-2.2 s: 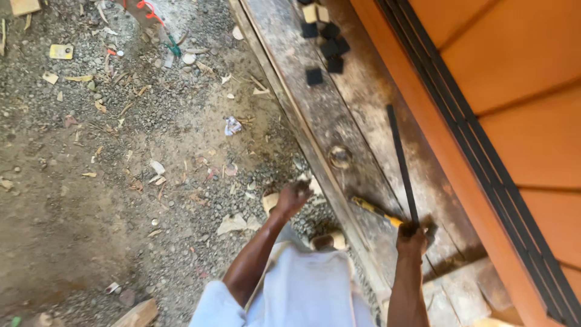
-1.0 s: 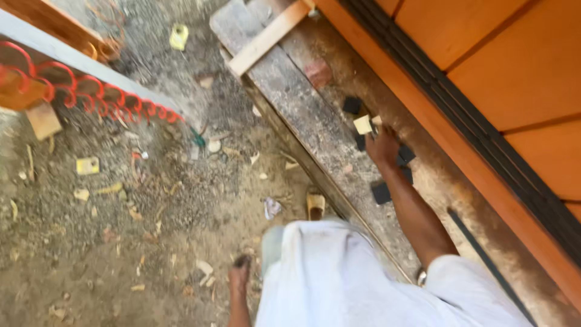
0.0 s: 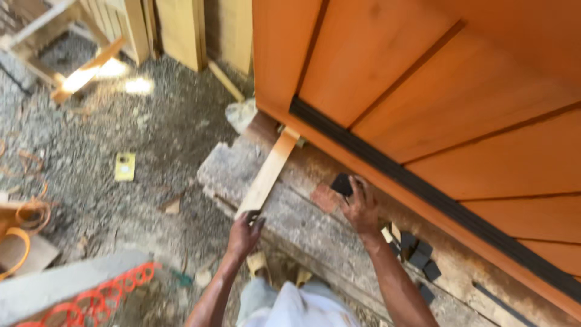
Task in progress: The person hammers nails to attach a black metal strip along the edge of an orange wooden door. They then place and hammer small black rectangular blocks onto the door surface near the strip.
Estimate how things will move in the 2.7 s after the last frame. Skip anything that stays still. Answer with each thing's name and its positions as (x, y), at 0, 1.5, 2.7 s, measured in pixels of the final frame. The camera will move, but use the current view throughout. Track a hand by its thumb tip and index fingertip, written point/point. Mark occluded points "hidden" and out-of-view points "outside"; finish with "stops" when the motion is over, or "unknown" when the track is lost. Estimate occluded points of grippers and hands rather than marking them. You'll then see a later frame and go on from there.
small black square block: (342, 184) (414, 29) hidden
small black block with pale underside: (396, 232) hidden (413, 241)
left hand: (266, 217)/(261, 209) (380, 35)/(395, 22) unknown
right hand: (338, 191)/(354, 175) (398, 64)/(424, 45) (401, 235)/(416, 242)

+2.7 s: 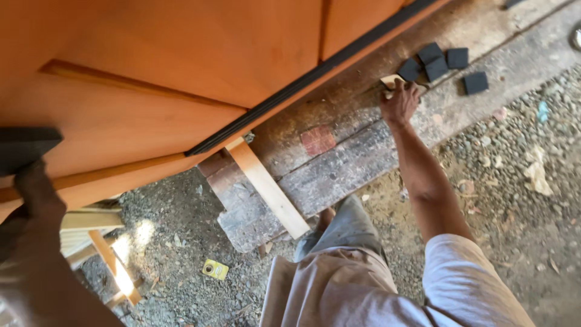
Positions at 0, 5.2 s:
small black block with pale underside: (392, 82) (99, 128)
right hand: (380, 88)/(396, 75) (118, 90)/(98, 93)

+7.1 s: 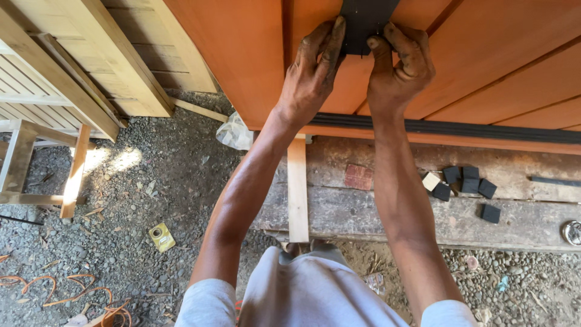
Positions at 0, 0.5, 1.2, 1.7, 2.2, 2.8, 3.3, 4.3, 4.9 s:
small black square block: (369, 13) (370, 12) (368, 20) (372, 16) (368, 11) (369, 7) (363, 3) (350, 26) (340, 36)
small black block with pale underside: (359, 44) (360, 44) (359, 44) (361, 45) (357, 42) (360, 40) (358, 36) (355, 54) (349, 58)
left hand: (332, 54)/(343, 24) (334, 56)/(345, 25) (339, 50)/(344, 22) (335, 53)/(347, 27) (339, 51)/(348, 26) (340, 47)/(349, 22) (337, 47)/(357, 33) (327, 60)/(354, 49) (324, 65)/(350, 49)
right hand: (372, 35)/(382, 30) (375, 38)/(382, 35) (377, 34)/(384, 37) (376, 33)/(384, 36) (374, 37)/(382, 33) (377, 35)/(381, 30) (385, 46)/(389, 42) (354, 136)/(349, 121) (300, 161)/(297, 152)

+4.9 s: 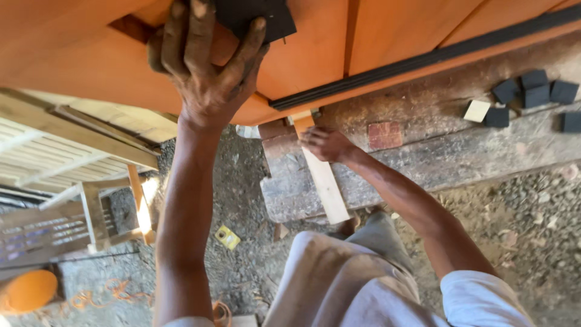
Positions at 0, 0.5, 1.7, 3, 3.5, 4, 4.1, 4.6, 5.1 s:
small black square block: (247, 7) (217, 0) outside (204, 13) (176, 24) (146, 36) (126, 19) (143, 9) (164, 7)
small black block with pale underside: (275, 27) (268, 27) (260, 31) hidden hidden hidden hidden (201, 34) (218, 29)
left hand: (255, 48)/(264, 21) (252, 56)/(253, 25) (244, 61)/(239, 31) (215, 55)/(171, 18) unknown
right hand: (305, 141)/(298, 133) (262, 117)/(265, 125) (362, 76)/(354, 84) (450, 239)/(450, 241) (494, 200)/(493, 201) (549, 219)/(546, 234) (508, 238)/(513, 251) (496, 228)/(498, 228) (444, 165)/(444, 161)

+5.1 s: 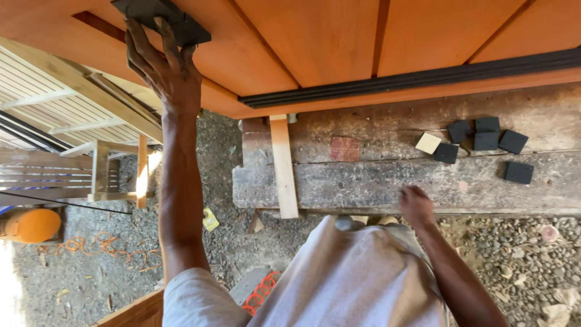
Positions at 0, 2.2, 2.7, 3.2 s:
left hand: (188, 49)/(161, 23) (113, 55)/(110, 57) (110, 51)/(108, 51) (124, 46)/(98, 30)
right hand: (399, 189)/(401, 186) (312, 108)/(333, 96) (304, 108)/(318, 98) (318, 104)/(335, 96)

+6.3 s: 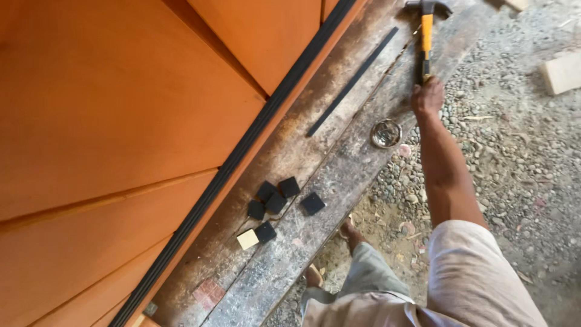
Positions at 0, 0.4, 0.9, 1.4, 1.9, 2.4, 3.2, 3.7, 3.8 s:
hammer with yellow and black handle: (427, 38) (356, 148) (285, 259) (242, 282) outside stops
right hand: (411, 72)/(432, 63) (327, 85)/(343, 64) (269, 268)/(272, 253) (266, 292)/(266, 276) outside outside outside outside outside

